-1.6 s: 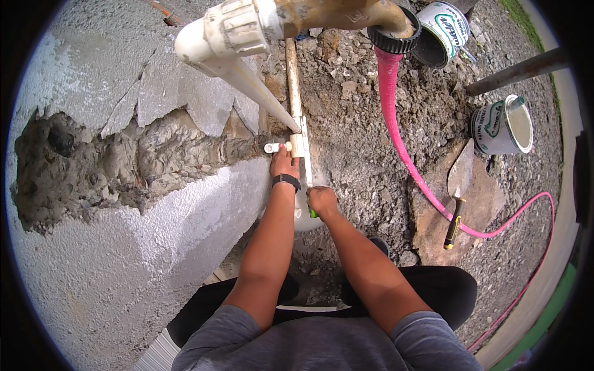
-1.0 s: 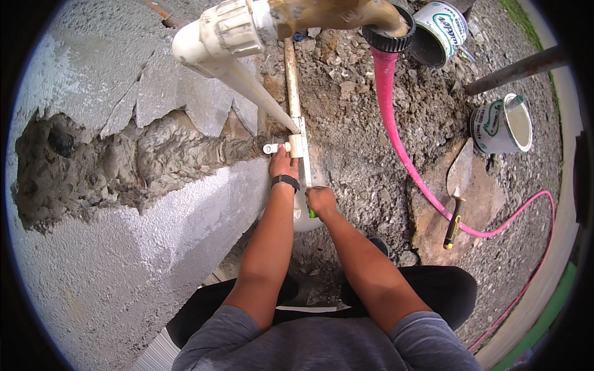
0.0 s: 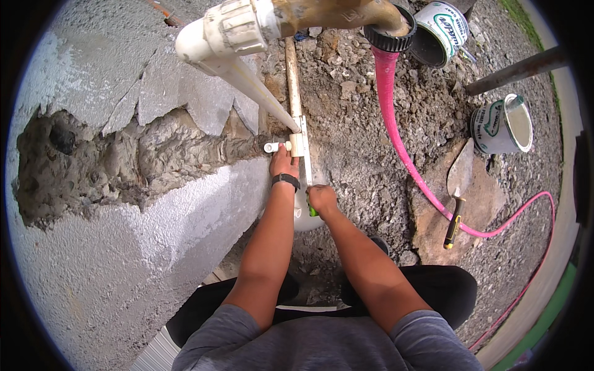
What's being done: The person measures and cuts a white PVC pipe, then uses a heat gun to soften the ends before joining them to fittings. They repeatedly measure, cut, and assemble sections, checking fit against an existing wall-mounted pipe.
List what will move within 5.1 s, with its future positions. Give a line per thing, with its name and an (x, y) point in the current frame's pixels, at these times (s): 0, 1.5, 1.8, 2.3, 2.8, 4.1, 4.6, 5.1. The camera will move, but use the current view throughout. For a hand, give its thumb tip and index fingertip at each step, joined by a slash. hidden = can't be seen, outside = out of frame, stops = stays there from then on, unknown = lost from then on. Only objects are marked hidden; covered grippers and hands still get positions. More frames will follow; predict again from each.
green tape measure: (313, 209) hidden (312, 209) (313, 205) (302, 303) hidden outside (216, 345)
cream tee fitting with small white elbow: (289, 146) (288, 146) (288, 146) (290, 148) (293, 215) hidden outside (249, 340)
left hand: (278, 144)/(282, 142) (277, 144)/(283, 142) (278, 144)/(283, 142) (279, 147)/(285, 146) (301, 213)/(292, 203) unknown

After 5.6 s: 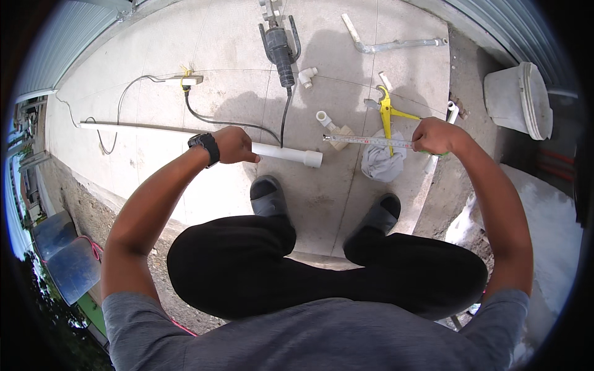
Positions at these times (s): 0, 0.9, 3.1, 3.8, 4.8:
green tape measure: (440, 151) (359, 169) (351, 184) stops
long white PVC pipe: (193, 139) (205, 141) (195, 132) (184, 53) (178, 70)
orange pencil: hidden hidden hidden (432, 14) (412, 41)
left hand: (256, 160)/(245, 155) (278, 152)/(275, 146) (276, 158)/(273, 139) (307, 30)/(295, 18) (274, 60)/(262, 35)
right hand: (417, 148)/(416, 145) (354, 169)/(359, 169) (521, 21)/(514, 15) (399, 9)/(388, 6) (378, 38)/(365, 33)

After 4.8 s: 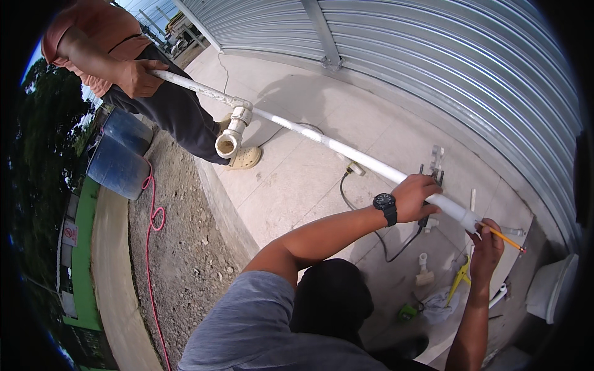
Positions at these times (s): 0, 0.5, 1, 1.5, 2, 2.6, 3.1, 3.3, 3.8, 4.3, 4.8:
long white PVC pipe: (357, 156) (360, 158) (358, 158) (351, 189) (318, 214) (315, 217) (315, 217) (307, 206) (307, 212) (338, 206) (357, 240)
orange pencil: (502, 237) (501, 235) (502, 233) (473, 245) (413, 281) (497, 265) (412, 288) (375, 284) (355, 259) (440, 296) (494, 342)
short white pipe with elbow fittings: (223, 97) (223, 97) (213, 110) (295, 141) (328, 173) (340, 185) (308, 211) (308, 215) (302, 208) (288, 187) (278, 186)
left hand: (435, 211)/(439, 192) (211, 165)/(215, 166) (197, 109)/(206, 93) (275, 148)/(277, 131) (313, 182)/(314, 166) (326, 196)/(325, 183) (303, 220)/(300, 211) (305, 225)/(299, 221) (303, 218)/(295, 229) (292, 194)/(289, 206) (289, 187)/(287, 198)
right hand: (488, 228)/(483, 221) (484, 227)/(480, 221) (483, 223)/(479, 218) (449, 250)/(446, 252) (394, 289)/(390, 294) (487, 278)/(485, 280) (419, 291)/(423, 290) (384, 289)/(385, 288) (360, 269)/(362, 268) (442, 315)/(447, 304) (495, 345)/(500, 338)

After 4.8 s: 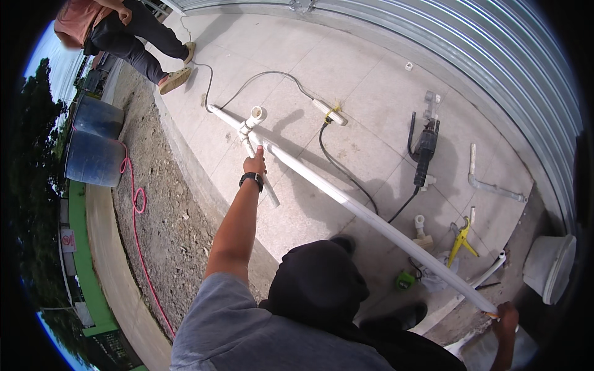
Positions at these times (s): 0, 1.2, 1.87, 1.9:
long white PVC pipe: (343, 199) (192, 48) hidden hidden

